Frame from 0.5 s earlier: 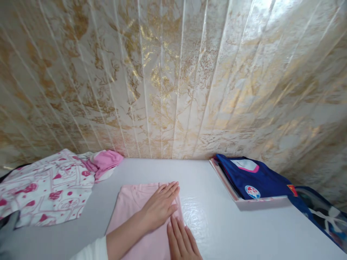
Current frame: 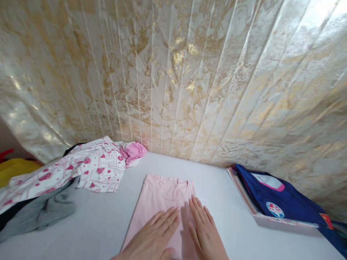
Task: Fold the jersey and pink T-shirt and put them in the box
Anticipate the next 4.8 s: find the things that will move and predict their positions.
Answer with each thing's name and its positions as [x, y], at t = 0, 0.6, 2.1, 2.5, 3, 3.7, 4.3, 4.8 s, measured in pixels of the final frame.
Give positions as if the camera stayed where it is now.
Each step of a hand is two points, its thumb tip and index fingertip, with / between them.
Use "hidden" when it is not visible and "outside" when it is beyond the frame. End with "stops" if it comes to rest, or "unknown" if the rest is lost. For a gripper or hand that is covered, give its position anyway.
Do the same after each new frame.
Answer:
light pink folded T-shirt: [165, 209] [165, 209] [165, 209] [165, 209] [165, 209] [189, 217] [291, 184] [279, 194]
left hand: [170, 250]/[183, 220] [169, 257]/[186, 235] [120, 250]/[135, 225] [157, 223]/[160, 201] [140, 208]/[137, 194] [166, 209]/[170, 196] [271, 191]/[264, 173] [266, 193]/[260, 188]
right hand: [190, 223]/[188, 203] [181, 199]/[186, 185] [155, 185]/[159, 172] [164, 221]/[170, 199] [193, 212]/[195, 202] [216, 210]/[208, 200] unknown

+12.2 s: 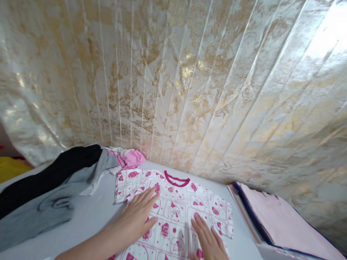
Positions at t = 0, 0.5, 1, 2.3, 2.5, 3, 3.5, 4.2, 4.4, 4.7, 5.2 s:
white T-shirt with pink print: [167, 227] [167, 227] [167, 227] [167, 227] [167, 227] [167, 227] [167, 227] [172, 245] stops
left hand: [152, 217]/[158, 197] [160, 187]/[162, 177] [139, 194]/[152, 185] [145, 235]/[153, 214] [144, 232]/[153, 213] [126, 240]/[139, 225] outside outside outside outside outside
right hand: [192, 246]/[189, 223] [191, 193]/[194, 183] [183, 222]/[183, 204] [171, 249]/[173, 221] [175, 240]/[179, 218] outside/[147, 241] outside outside outside outside outside

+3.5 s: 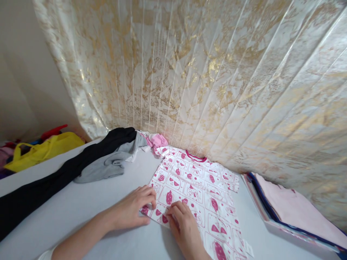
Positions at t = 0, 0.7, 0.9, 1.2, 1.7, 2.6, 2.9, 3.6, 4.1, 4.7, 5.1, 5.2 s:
left hand: [147, 216]/[153, 212] [154, 210]/[154, 213] [154, 210]/[154, 215] [148, 205]/[154, 206] [152, 206]/[153, 208] [157, 208]/[154, 211] [153, 214]/[149, 219] [164, 222]/[177, 205] [187, 239]/[198, 235] [211, 236]/[206, 237] [210, 248]/[208, 241] [207, 243]/[207, 240]
right hand: [170, 216]/[166, 221] [167, 213]/[165, 218] [165, 218]/[162, 218] [167, 212]/[165, 216] [163, 217]/[160, 211] [162, 209]/[161, 216] [178, 216]/[173, 211] [201, 220]/[195, 205] [215, 221]/[204, 211] [216, 189]/[213, 190] stops

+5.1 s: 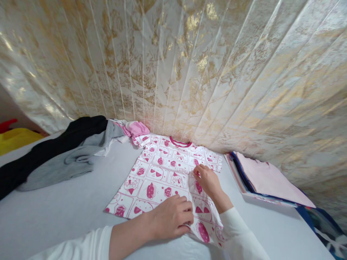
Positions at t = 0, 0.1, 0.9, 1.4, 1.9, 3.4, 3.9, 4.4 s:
left hand: [190, 231]/[188, 225] [188, 227]/[188, 225] [191, 228]/[191, 221] [190, 234]/[189, 228] [191, 230]/[191, 229] [193, 231]/[202, 224] [177, 207]/[185, 198] [156, 188]/[163, 180]
right hand: [197, 174]/[194, 174] [197, 174]/[195, 176] [220, 245]/[212, 234] [227, 228]/[223, 231] [230, 248]/[222, 238] [220, 238]/[212, 230] [197, 206]/[189, 202] [184, 218]/[171, 215]

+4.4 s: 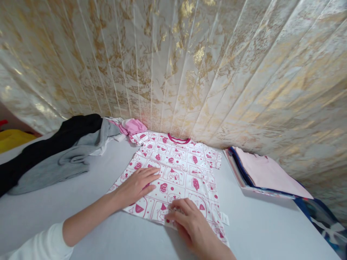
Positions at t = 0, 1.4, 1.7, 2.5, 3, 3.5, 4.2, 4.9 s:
white T-shirt with pink print: [169, 178] [168, 180] [165, 187] stops
left hand: [155, 186]/[162, 178] [177, 250]/[194, 222] outside/[196, 253] [189, 250]/[213, 251] [202, 257]/[227, 259] outside/[218, 248] [161, 250]/[181, 240] [131, 195]/[143, 184]
right hand: [184, 215]/[171, 212] [201, 229]/[193, 227] [208, 222]/[200, 219] [204, 179]/[197, 167] [214, 190]/[209, 177] [208, 197]/[206, 180] [176, 225]/[167, 202] [144, 222]/[141, 196]

